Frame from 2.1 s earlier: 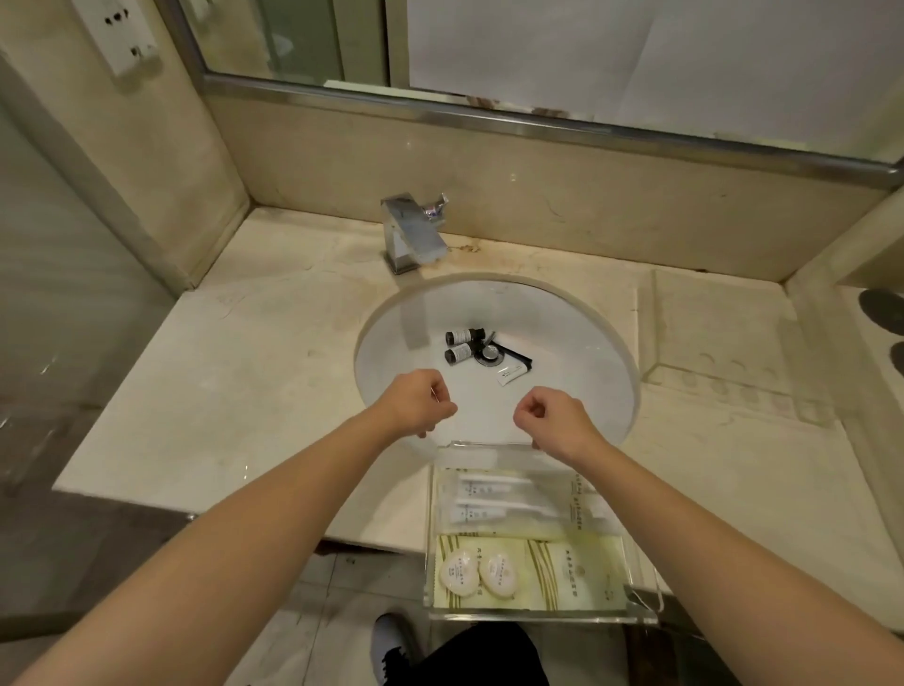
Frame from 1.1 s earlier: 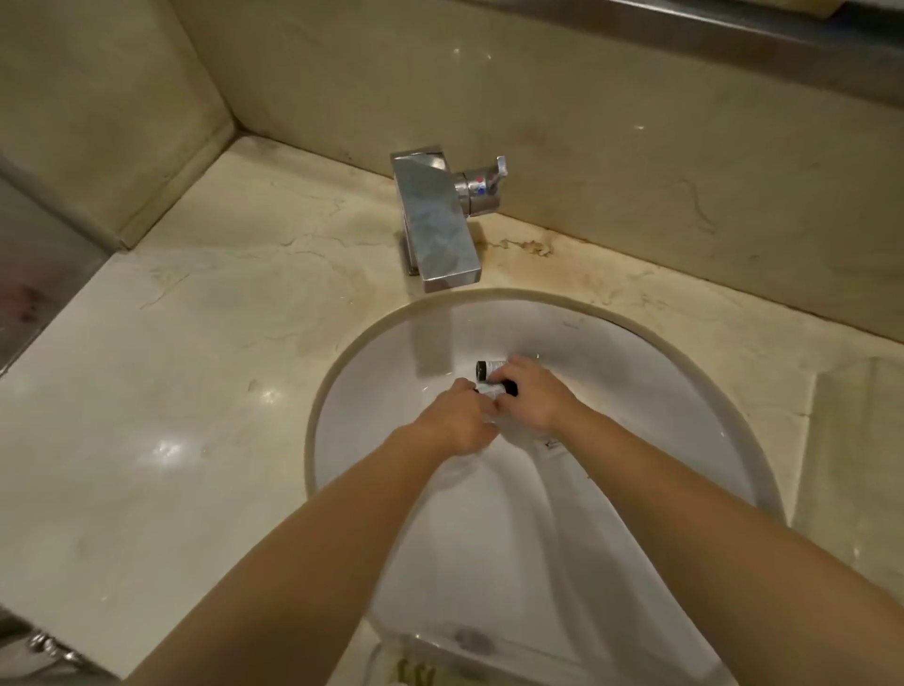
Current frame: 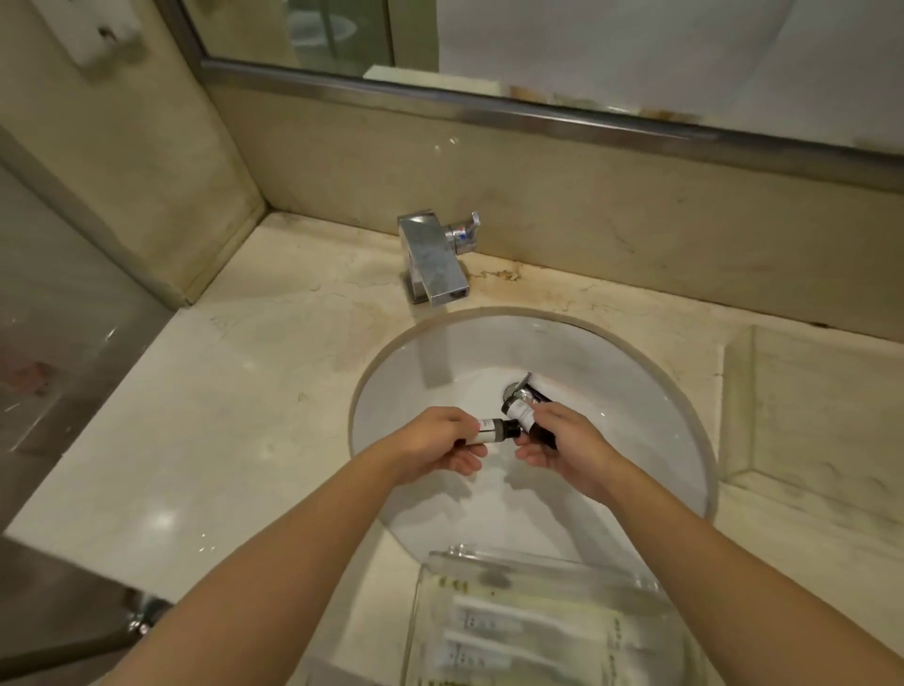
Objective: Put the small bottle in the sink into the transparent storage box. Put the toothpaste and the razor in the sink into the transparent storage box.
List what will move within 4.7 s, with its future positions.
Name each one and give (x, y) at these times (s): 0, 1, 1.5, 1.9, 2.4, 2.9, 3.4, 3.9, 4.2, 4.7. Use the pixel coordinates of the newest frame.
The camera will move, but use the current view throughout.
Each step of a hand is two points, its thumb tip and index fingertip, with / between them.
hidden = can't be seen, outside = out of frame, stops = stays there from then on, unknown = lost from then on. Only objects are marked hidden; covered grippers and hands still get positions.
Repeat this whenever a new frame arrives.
small dark bottle with white label: (489, 431) (490, 618) outside outside outside stops
small dark bottle with white label: (528, 417) (553, 585) outside outside outside stops
small white toothpaste tube: (548, 430) (548, 430) (548, 430) (548, 430) (548, 430) (548, 430) (548, 430) (545, 440) (543, 446) (540, 457)
dark disposable razor: (534, 389) (534, 389) (534, 389) (534, 389) (534, 389) (534, 389) (534, 389) (543, 399) (549, 405) (554, 419)
left hand: (478, 426)/(483, 433) (477, 629)/(479, 603) outside/(448, 651) outside/(457, 652) (474, 682)/(469, 632) (481, 507)/(473, 501) (520, 453)/(509, 448) (545, 460)/(544, 445) (525, 450)/(545, 439) (519, 460)/(531, 446)
right hand: (533, 416)/(518, 416) (544, 596)/(545, 571) outside outside/(536, 669) (521, 683)/(529, 648) (588, 521)/(578, 520) (582, 449)/(578, 434) (555, 431)/(551, 432) (570, 437)/(561, 433) (567, 445)/(565, 441)

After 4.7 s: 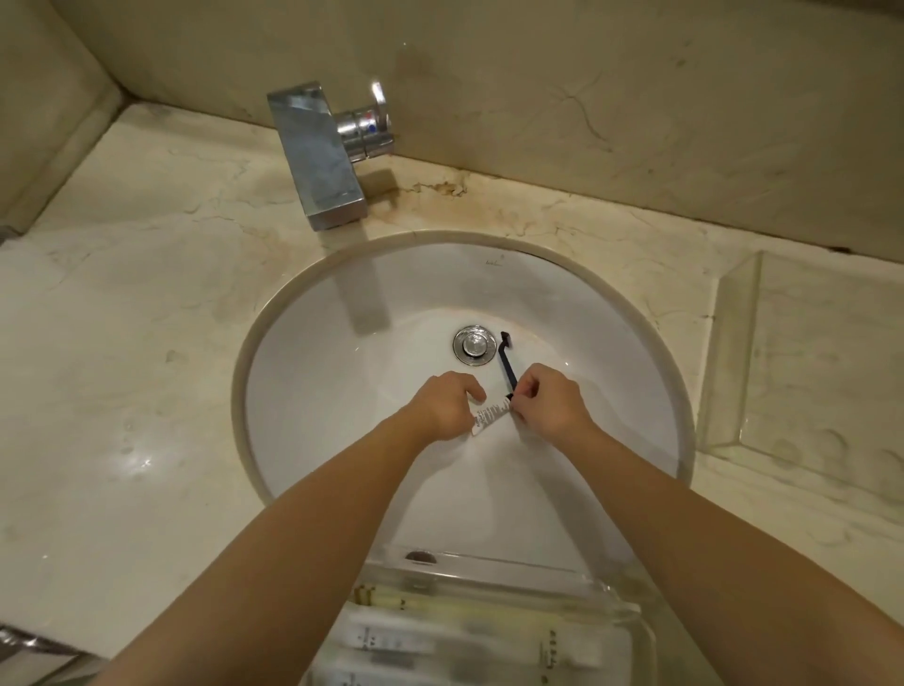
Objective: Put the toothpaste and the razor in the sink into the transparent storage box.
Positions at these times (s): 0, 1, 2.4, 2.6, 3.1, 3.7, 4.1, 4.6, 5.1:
small white toothpaste tube: (490, 414) (464, 547) outside outside outside outside outside outside outside
dark disposable razor: (508, 369) (502, 458) outside outside outside outside outside outside outside
left hand: (465, 419)/(481, 401) (444, 519)/(432, 510) outside outside outside outside outside outside outside/(274, 640)
right hand: (522, 400)/(519, 397) (528, 479)/(515, 497) outside outside outside outside outside outside outside

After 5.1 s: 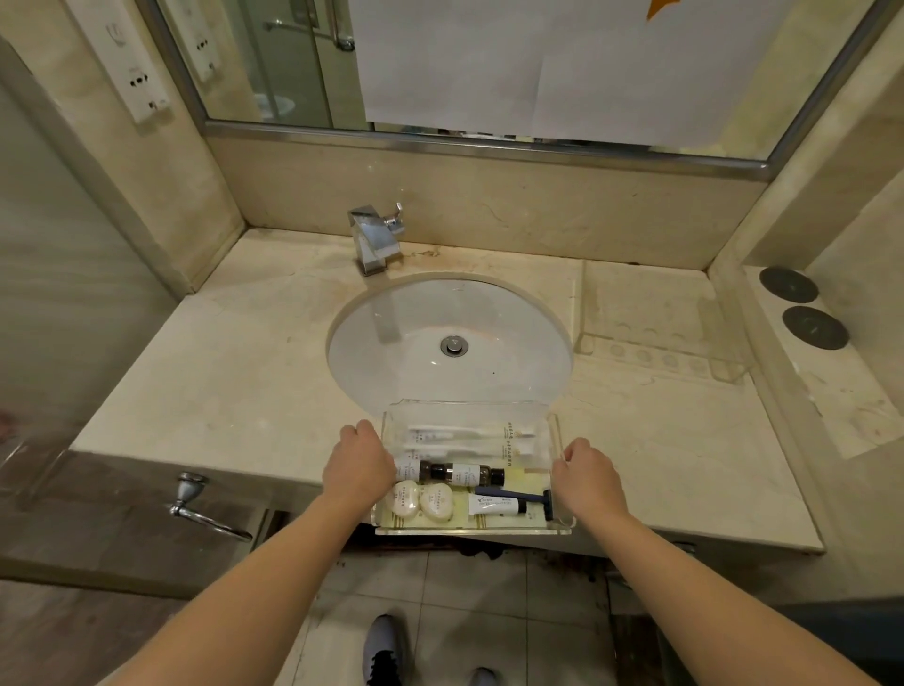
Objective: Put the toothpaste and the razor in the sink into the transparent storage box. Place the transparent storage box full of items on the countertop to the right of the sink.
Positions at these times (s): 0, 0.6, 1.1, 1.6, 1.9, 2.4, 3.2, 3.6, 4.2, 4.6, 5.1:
transparent storage box with toiletries: (470, 470) (439, 447) (441, 402) (559, 406) (629, 413) (657, 391) (651, 355) (653, 346) (653, 333) (659, 311) (660, 304)
left hand: (378, 451)/(371, 439) (349, 432)/(353, 441) (363, 375)/(366, 386) (475, 374)/(478, 382) (543, 377)/(547, 383) (573, 356)/(585, 361) (593, 342)/(581, 354) (590, 335)/(585, 349) (589, 335)/(568, 338) (599, 318)/(589, 320) (628, 313)/(594, 316)
right hand: (562, 457)/(565, 462) (537, 455)/(532, 452) (540, 414)/(534, 414) (659, 422)/(654, 424) (732, 433)/(721, 437) (748, 405)/(736, 414) (728, 377)/(714, 381) (697, 368)/(720, 386) (681, 357)/(721, 374) (699, 337)/(718, 363) (700, 338)/(706, 346)

